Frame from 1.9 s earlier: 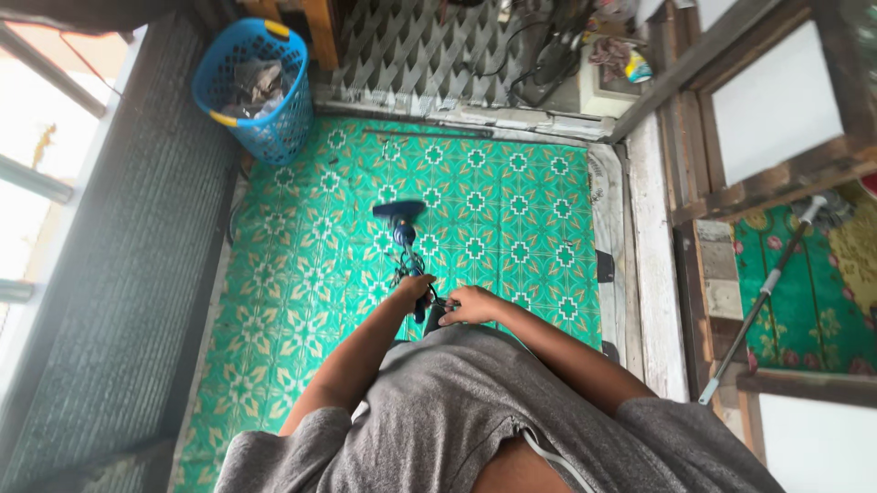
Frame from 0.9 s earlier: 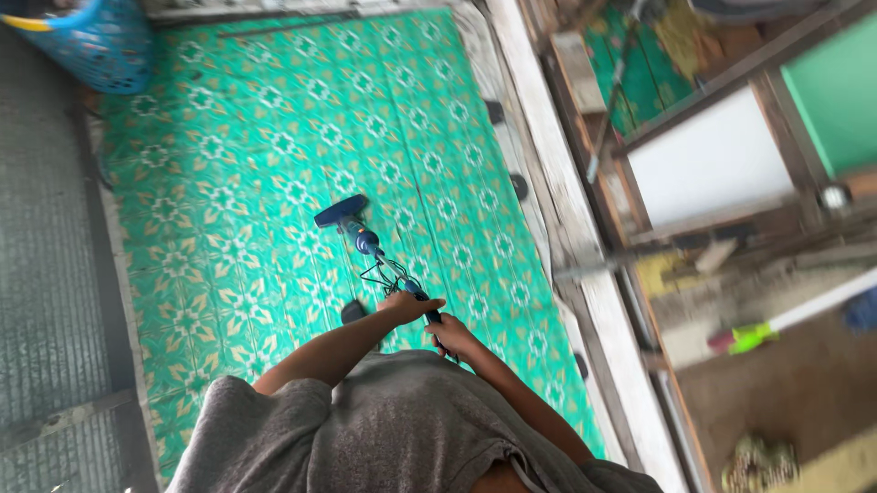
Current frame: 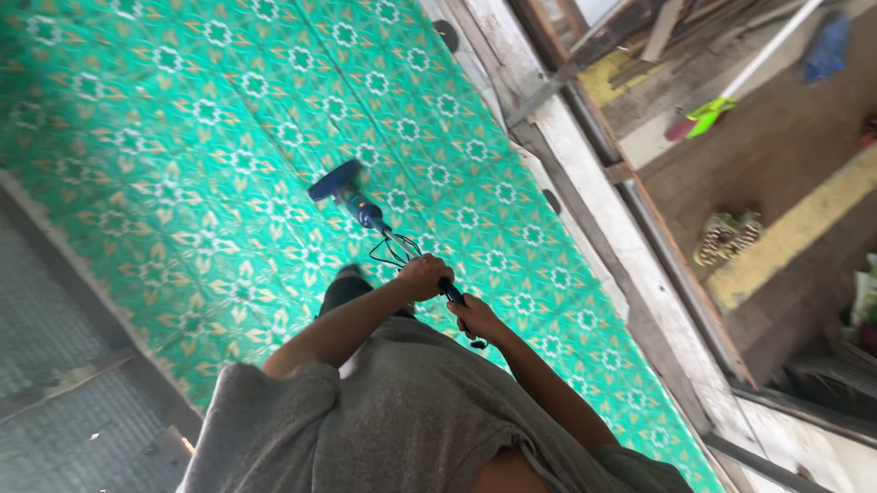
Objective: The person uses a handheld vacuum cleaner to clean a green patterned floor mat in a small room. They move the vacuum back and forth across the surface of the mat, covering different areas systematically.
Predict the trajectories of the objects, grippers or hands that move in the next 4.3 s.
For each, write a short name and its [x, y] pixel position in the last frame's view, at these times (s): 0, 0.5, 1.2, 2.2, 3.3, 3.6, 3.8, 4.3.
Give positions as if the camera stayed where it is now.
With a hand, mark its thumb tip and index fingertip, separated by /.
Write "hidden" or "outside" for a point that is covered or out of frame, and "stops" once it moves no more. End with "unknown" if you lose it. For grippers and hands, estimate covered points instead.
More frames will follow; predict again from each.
blue stick vacuum cleaner: [375, 222] [313, 220] [200, 123] [180, 92] [347, 300] [369, 295] [367, 288] [344, 272]
left hand: [443, 287]/[447, 282] [326, 287]/[332, 264] [181, 257]/[182, 242] [108, 210]/[114, 196] [404, 362]/[415, 331] [446, 352]/[452, 343] [440, 351]/[446, 342] [414, 326]/[420, 317]
right hand: [450, 304]/[457, 312] [386, 285]/[393, 289] [268, 181]/[284, 188] [247, 132]/[269, 150] [419, 362]/[436, 374] [453, 377]/[463, 375] [449, 375]/[459, 372] [424, 343]/[434, 346]

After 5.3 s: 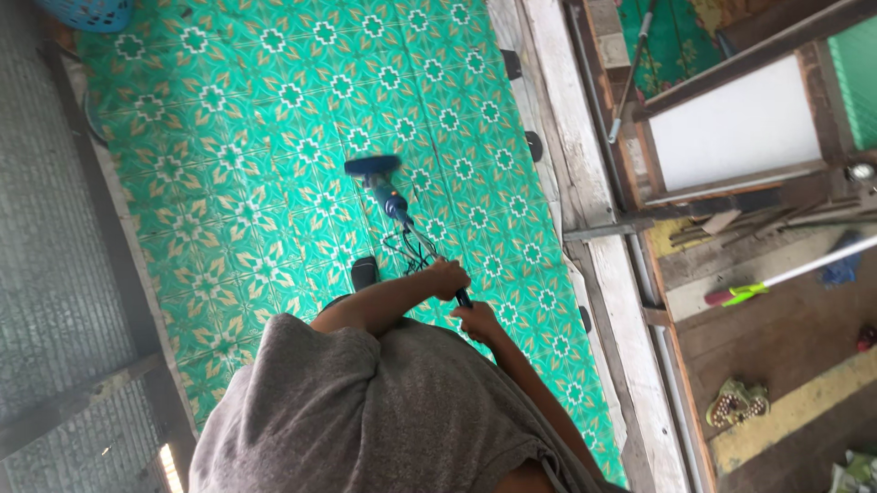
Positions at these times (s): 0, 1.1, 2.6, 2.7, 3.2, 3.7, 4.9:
blue stick vacuum cleaner: [400, 214] [391, 181] outside outside [363, 57] [405, 182] [416, 176]
left hand: [449, 295]/[457, 291] [436, 278]/[444, 276] [268, 74]/[269, 68] [270, 79]/[271, 71] [311, 145]/[316, 139] [391, 238]/[390, 231] [426, 241]/[428, 228]
right hand: [451, 312]/[463, 319] [437, 290]/[453, 283] [372, 47]/[382, 48] [375, 49]/[386, 49] [417, 122]/[428, 122] [464, 252]/[471, 249] [468, 257]/[474, 253]

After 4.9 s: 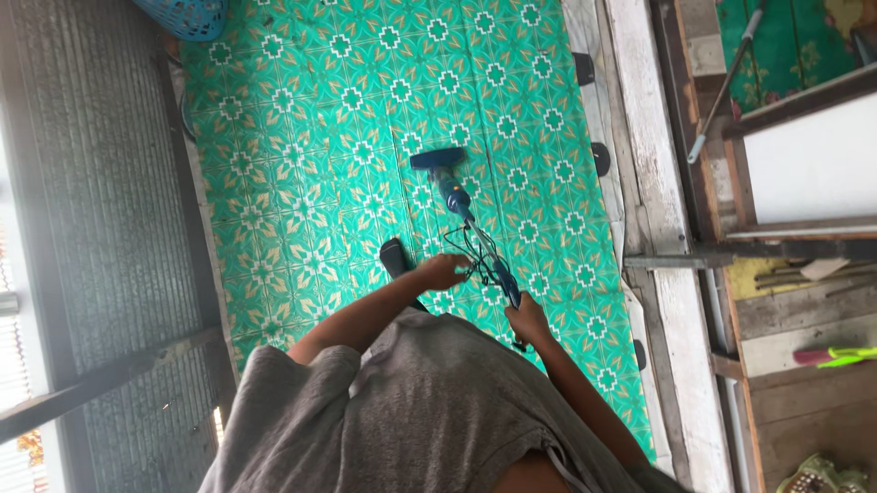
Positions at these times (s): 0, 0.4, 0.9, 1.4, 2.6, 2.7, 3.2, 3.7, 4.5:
blue stick vacuum cleaner: [462, 208] [445, 131] [423, 36] [405, 3] [474, 249] [478, 265] [503, 348] [498, 347] [476, 211]
left hand: [464, 278]/[468, 263] [412, 202]/[415, 194] [382, 145]/[382, 141] [360, 115]/[363, 111] [424, 296]/[430, 288] [437, 318]/[443, 309] [498, 405]/[501, 398] [499, 386]/[502, 380] [434, 257]/[439, 253]
right hand: [506, 303]/[513, 298] [485, 215]/[494, 213] [458, 105]/[469, 107] [437, 53]/[447, 68] [520, 305]/[528, 313] [524, 325]/[531, 332] [554, 427]/[560, 431] [544, 429]/[547, 437] [521, 271]/[528, 284]

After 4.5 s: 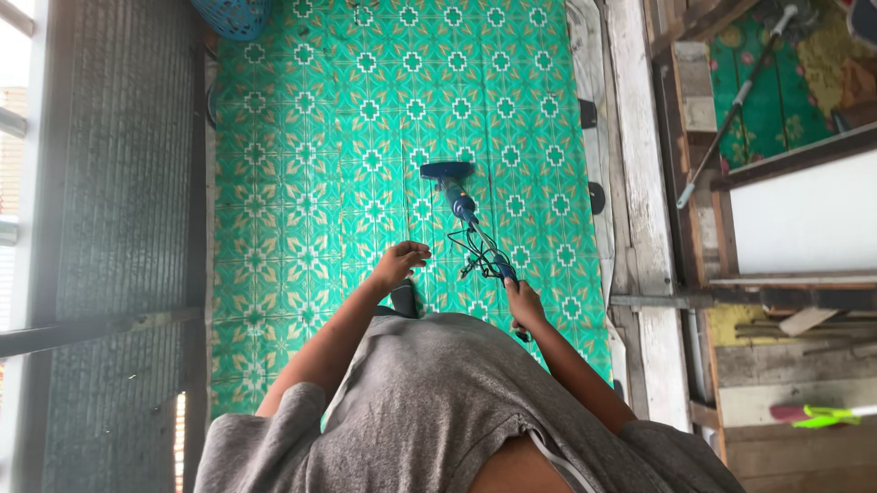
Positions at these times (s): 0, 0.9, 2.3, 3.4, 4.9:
blue stick vacuum cleaner: [467, 214] [455, 56] [473, 227] [515, 313] [506, 307]
left hand: [420, 254]/[426, 251] [388, 135]/[392, 135] [431, 255]/[439, 255] [553, 404]/[557, 395] [545, 391]/[548, 377]
right hand: [506, 278]/[512, 293] [481, 107]/[487, 127] [508, 285]/[511, 298] [557, 406]/[558, 424] [550, 390]/[547, 403]

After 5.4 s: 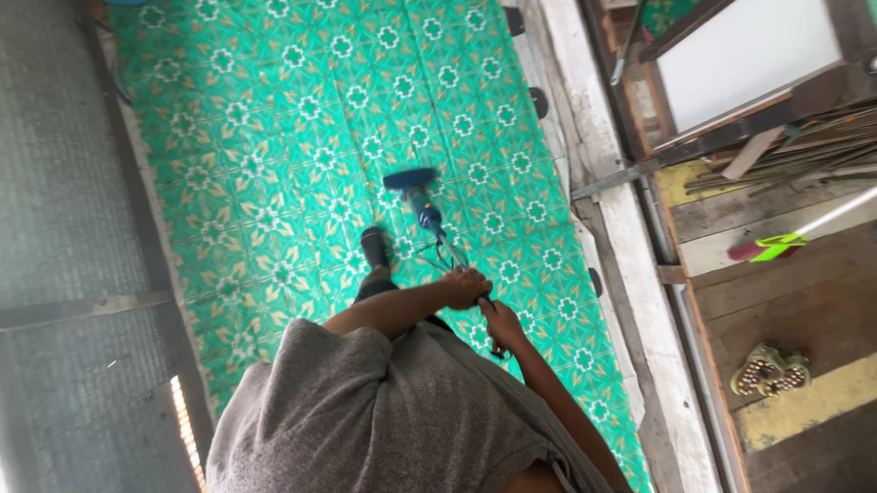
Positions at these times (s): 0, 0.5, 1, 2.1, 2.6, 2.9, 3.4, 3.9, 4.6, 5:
blue stick vacuum cleaner: [433, 225] [400, 177] [386, 85] [383, 35] [411, 143] [439, 182] [460, 205] [438, 166] [401, 50] outside
left hand: [480, 304]/[484, 292] [446, 252]/[450, 243] [400, 159]/[404, 144] [362, 93]/[365, 93] [397, 189]/[400, 188] [438, 224]/[444, 221] [489, 254]/[493, 254] [437, 210]/[443, 208] [355, 121]/[362, 119] [318, 60]/[324, 61]
right hand: [481, 299]/[484, 316] [442, 242]/[449, 259] [424, 143]/[431, 164] [430, 77]/[437, 99] [460, 192]/[467, 211] [486, 241]/[491, 260] [514, 288]/[519, 305] [483, 236]/[488, 253] [443, 100]/[448, 124] [420, 29]/[427, 55]

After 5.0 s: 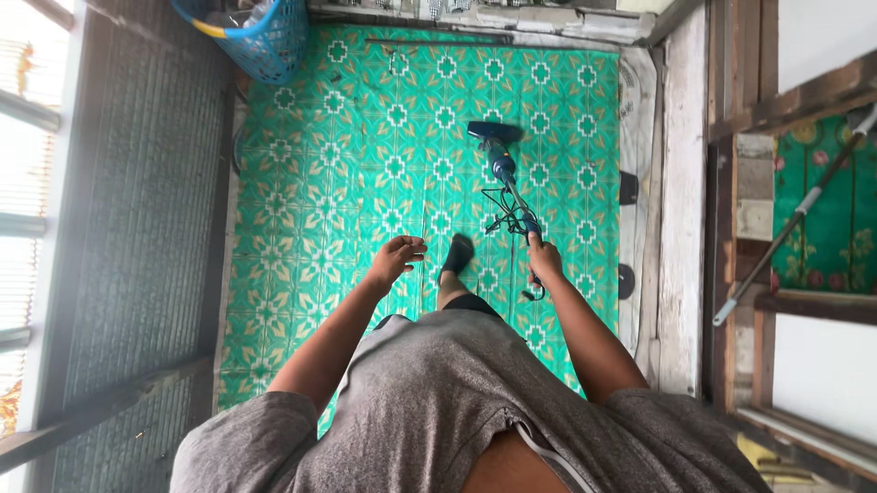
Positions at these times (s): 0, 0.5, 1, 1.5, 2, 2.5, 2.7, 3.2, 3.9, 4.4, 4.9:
blue stick vacuum cleaner: [506, 175] [499, 179] [506, 260] [502, 377] [526, 457] [525, 425] [511, 387] [504, 283] [500, 139] [518, 180] [518, 333]
left hand: [414, 245]/[421, 242] [420, 238]/[427, 234] [425, 302]/[434, 300] [471, 410]/[475, 407] outside outside [499, 469]/[505, 457] [461, 353]/[466, 348] [440, 216]/[445, 212] [470, 234]/[473, 230] [499, 401]/[505, 395]
right hand: [531, 233]/[528, 254] [527, 224]/[525, 250] [535, 325]/[532, 344] [534, 465]/[532, 482] outside outside [529, 492]/outside [525, 366]/[525, 384] [527, 184]/[531, 214] [559, 226]/[562, 252] [561, 413]/[559, 434]

